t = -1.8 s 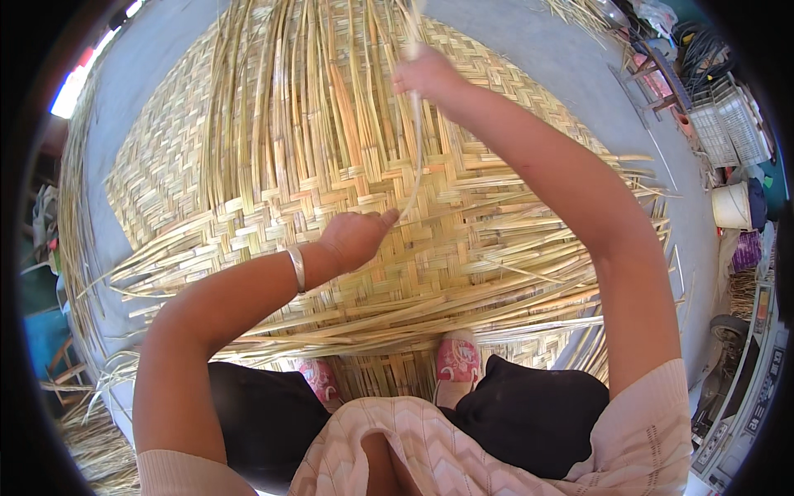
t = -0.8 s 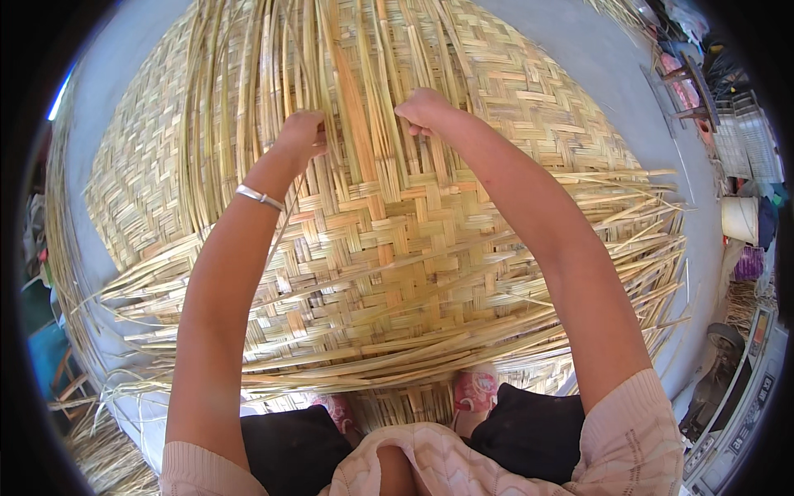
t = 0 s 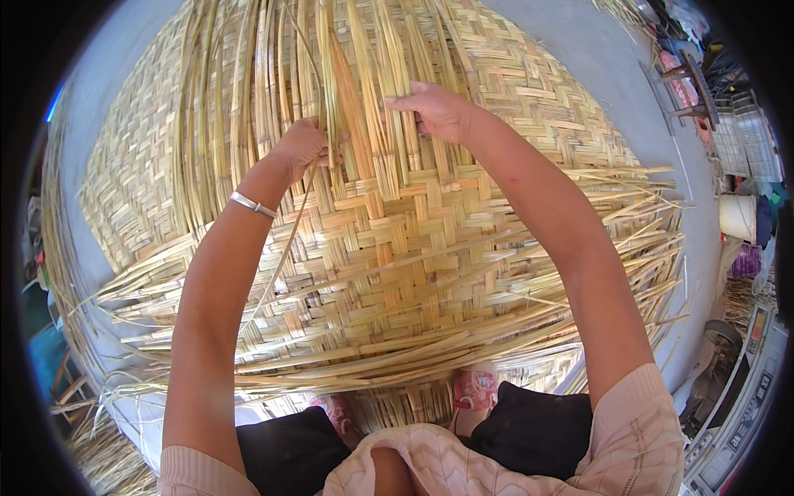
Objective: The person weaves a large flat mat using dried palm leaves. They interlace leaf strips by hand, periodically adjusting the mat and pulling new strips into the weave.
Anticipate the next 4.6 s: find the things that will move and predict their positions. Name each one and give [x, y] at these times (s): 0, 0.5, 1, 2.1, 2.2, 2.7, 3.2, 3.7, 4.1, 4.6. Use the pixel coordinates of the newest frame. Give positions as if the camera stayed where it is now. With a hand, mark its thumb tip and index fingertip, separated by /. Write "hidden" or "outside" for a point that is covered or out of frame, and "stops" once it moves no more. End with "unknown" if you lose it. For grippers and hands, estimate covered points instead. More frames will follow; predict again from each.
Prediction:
long flat dried palm leaf strip: [315, 149] [313, 156] [311, 158] [371, 125] [393, 120] [405, 139] [389, 147] [391, 172] [440, 158] [443, 137]
left hand: [335, 136]/[340, 129] [325, 140]/[335, 130] [320, 128]/[333, 128] [307, 160]/[306, 164] [302, 162]/[299, 170] [295, 173]/[289, 183] [299, 175]/[295, 176] [324, 184]/[307, 189] [410, 171]/[412, 155] [441, 152]/[423, 155]
right hand: [383, 99]/[388, 98] [397, 99]/[395, 98] [417, 53]/[395, 66] [477, 74]/[473, 76] [475, 90]/[472, 91] [469, 118]/[462, 122] [478, 130]/[474, 130] [507, 148]/[499, 151] [529, 140]/[518, 138] [477, 67]/[460, 84]

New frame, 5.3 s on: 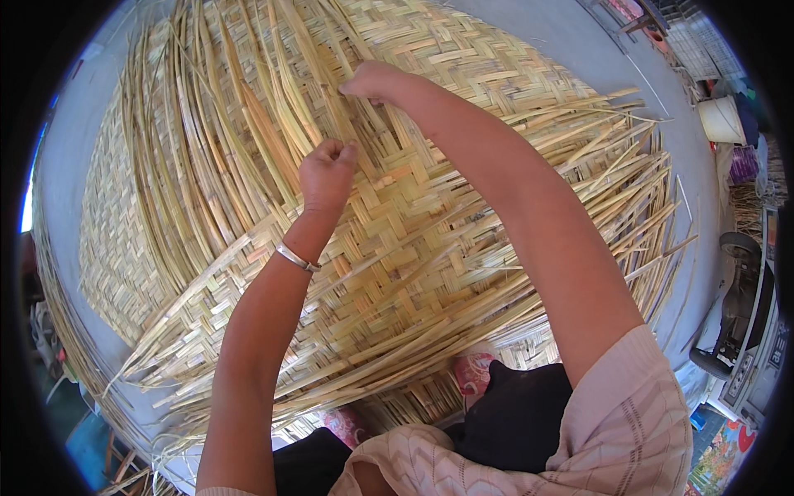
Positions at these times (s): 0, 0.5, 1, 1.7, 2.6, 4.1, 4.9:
long flat dried palm leaf strip: [344, 146] [343, 146] [350, 150] [376, 139] [371, 160] [282, 217] [245, 232]
left hand: [351, 145]/[349, 158] [352, 144]/[347, 160] [359, 154]/[353, 157] [359, 159]/[357, 150] [355, 191]/[349, 164] [184, 266]/[189, 269] [139, 321]/[143, 316]
right hand: [340, 94]/[356, 90] [347, 118]/[351, 113] [348, 126]/[348, 110] [440, 71]/[436, 65] [417, 132]/[427, 126] [436, 160]/[435, 152] [426, 172]/[440, 146]

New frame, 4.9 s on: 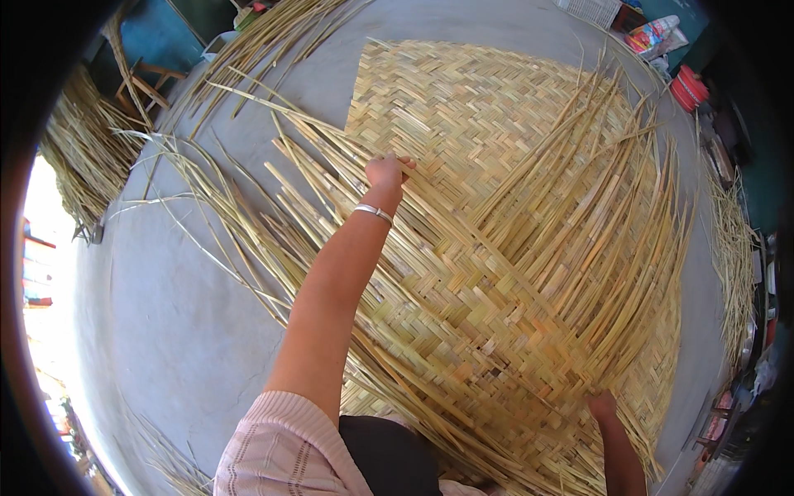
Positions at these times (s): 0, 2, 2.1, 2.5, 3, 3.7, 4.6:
long flat dried palm leaf strip: [509, 275] [587, 406] [587, 406] [587, 406] [553, 309] [588, 308] [591, 307]
long thin tapered palm leaf strip: hidden [751, 317] [740, 345] [536, 281] [528, 331] stops
left hand: [392, 154]/[396, 158] [698, 239]/[686, 217] [673, 149]/[664, 156] [410, 97]/[377, 93] [456, 206]/[462, 217] [556, 267]/[553, 263] [566, 287]/[554, 275]
right hand: [585, 397]/[599, 395] [746, 373]/[746, 353] [723, 371]/[720, 353] [504, 351]/[490, 348] [552, 317]/[552, 313] [563, 313]/[565, 326] [564, 314]/[562, 323]

